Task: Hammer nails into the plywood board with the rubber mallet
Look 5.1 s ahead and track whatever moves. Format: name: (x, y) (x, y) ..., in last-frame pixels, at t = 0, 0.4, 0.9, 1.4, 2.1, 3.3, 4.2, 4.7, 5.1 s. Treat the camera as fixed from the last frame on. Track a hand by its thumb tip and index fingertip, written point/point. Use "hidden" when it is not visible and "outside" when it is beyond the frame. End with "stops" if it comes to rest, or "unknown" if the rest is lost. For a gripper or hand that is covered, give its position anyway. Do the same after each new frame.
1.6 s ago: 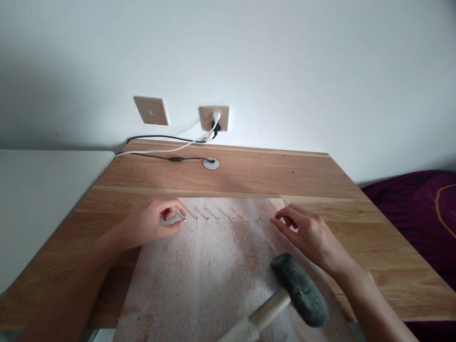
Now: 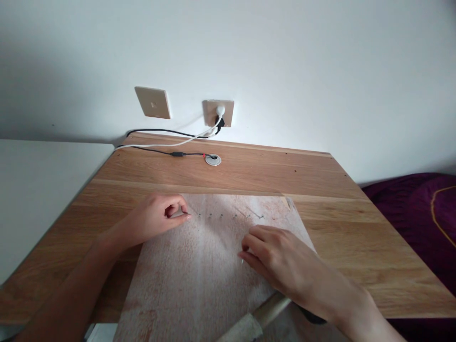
small steel nail: (189, 214) (190, 214) (189, 214) (189, 214) (198, 233) (216, 248) stops
small steel nail: (199, 216) (199, 216) (199, 216) (199, 216) hidden (200, 215) (208, 251) (209, 270) (206, 266)
small steel nail: (242, 258) (242, 255) (240, 227) (238, 228) hidden (247, 216) (247, 216) (246, 214) (243, 243)
left hand: (187, 215)/(181, 218) (190, 216)/(184, 219) (189, 217)/(191, 219) (191, 216)/(185, 219) (197, 235)/(194, 238) (199, 216)/(206, 219) (206, 250)/(203, 261) (208, 264)/(202, 277) (206, 264)/(202, 272)
right hand: (241, 251)/(250, 264) (240, 247)/(245, 261) (244, 231)/(241, 242) (241, 230)/(237, 236) (240, 237)/(239, 248) (250, 215)/(248, 223) (252, 215)/(247, 225) (249, 215)/(246, 221) (244, 245)/(243, 251)

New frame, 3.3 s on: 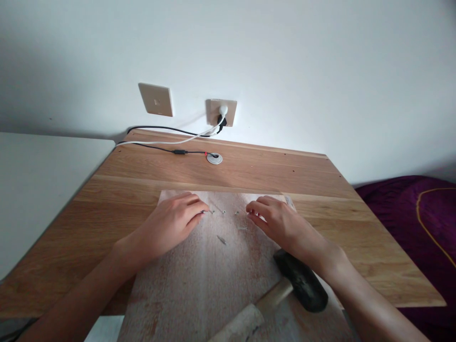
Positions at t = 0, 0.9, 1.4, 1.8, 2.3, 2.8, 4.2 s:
small steel nail: (203, 212) (212, 245) (212, 264) (210, 260) stops
small steel nail: (213, 212) (213, 212) (213, 212) (213, 212) (215, 211) (217, 211) (202, 242)
small steel nail: (249, 213) (249, 213) (248, 211) (246, 237) (239, 262) (247, 270) (247, 270)
left hand: (203, 212)/(209, 216) (210, 245)/(207, 255) (212, 258)/(206, 271) (210, 258)/(206, 266) (207, 214)/(214, 218) (209, 212)/(214, 220) (203, 241)/(201, 246)
right hand: (251, 212)/(249, 219) (254, 213)/(248, 222) (250, 212)/(247, 218) (247, 240)/(246, 246) (242, 250)/(238, 253) (265, 212)/(266, 216) (262, 213)/(258, 218)

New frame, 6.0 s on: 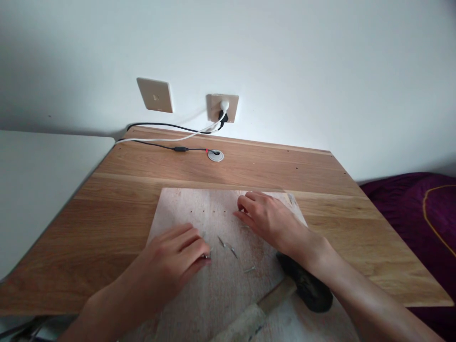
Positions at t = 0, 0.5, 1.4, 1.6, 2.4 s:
small steel nail: (207, 256) (200, 285) (204, 275) stops
small steel nail: (239, 211) (238, 211) (237, 223) (246, 224) (246, 224)
left hand: (209, 249)/(203, 261) (205, 289)/(197, 290) (192, 277)/(198, 290) (194, 278)/(199, 291) (150, 296)/(152, 292)
right hand: (237, 211)/(241, 214) (240, 210)/(240, 218) (237, 226)/(231, 231) (249, 225)/(241, 223) (325, 266)/(314, 242)

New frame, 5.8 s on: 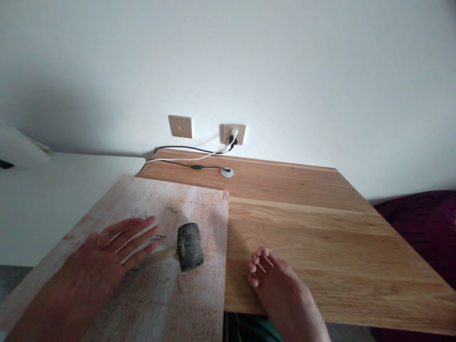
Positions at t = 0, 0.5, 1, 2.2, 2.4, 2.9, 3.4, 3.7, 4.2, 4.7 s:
plywood board: (148, 252) (148, 252) (148, 252) (174, 256) (181, 257) (210, 262) (236, 268) (236, 268) (233, 269) (231, 268)
left hand: (103, 222)/(140, 224) (102, 226)/(100, 219) (86, 217)/(82, 219) (109, 223)/(102, 228) (116, 226)/(109, 232) (146, 239)/(141, 239) (164, 259)/(160, 253) (163, 256)/(160, 250) (172, 229)/(165, 229) (171, 227)/(164, 226)
right hand: (270, 252)/(262, 257) (275, 250)/(253, 242) (277, 244)/(247, 234) (305, 249)/(270, 245) (313, 249)/(279, 246) (348, 256)/(316, 254) (375, 267)/(341, 256) (368, 265)/(343, 259) (367, 264)/(341, 258) (369, 283)/(343, 273)

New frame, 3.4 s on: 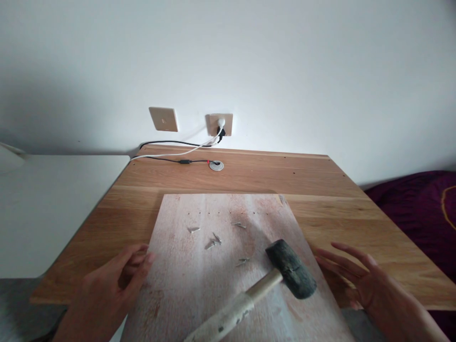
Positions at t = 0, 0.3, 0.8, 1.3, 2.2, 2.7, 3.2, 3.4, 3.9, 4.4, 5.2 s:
rubber mallet: (270, 281) (270, 281) (270, 281) (270, 281) (270, 281) (281, 283) (293, 285) (312, 280) (331, 242) (305, 234) (304, 230)
small steel nail: (240, 225) (240, 225) (240, 225) (240, 225) (240, 225) (240, 225) (240, 225) (240, 225) (240, 225) (251, 221) (268, 206)
left hand: (148, 260)/(146, 254) (148, 258)/(147, 251) (156, 229)/(151, 229) (155, 227)/(150, 226) (160, 222)/(160, 222) (160, 224)/(161, 223) (158, 223)/(161, 223) (158, 223)/(160, 222) (232, 230)/(238, 228) (235, 223)/(242, 230) (266, 208)/(271, 212)
right hand: (362, 252)/(330, 243) (355, 251)/(331, 246) (353, 251)/(329, 246) (354, 270)/(330, 260) unknown

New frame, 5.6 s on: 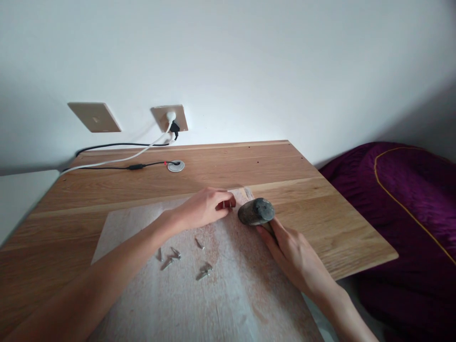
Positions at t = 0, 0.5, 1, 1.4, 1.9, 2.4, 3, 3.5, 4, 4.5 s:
left hand: (226, 209)/(232, 212) (226, 209)/(233, 211) (226, 210)/(237, 212) (227, 211)/(238, 212) (226, 211)/(237, 210) (227, 212)/(237, 210) (228, 212)/(237, 210) (229, 212)/(235, 209) (230, 212)/(238, 204) (228, 212)/(234, 211)

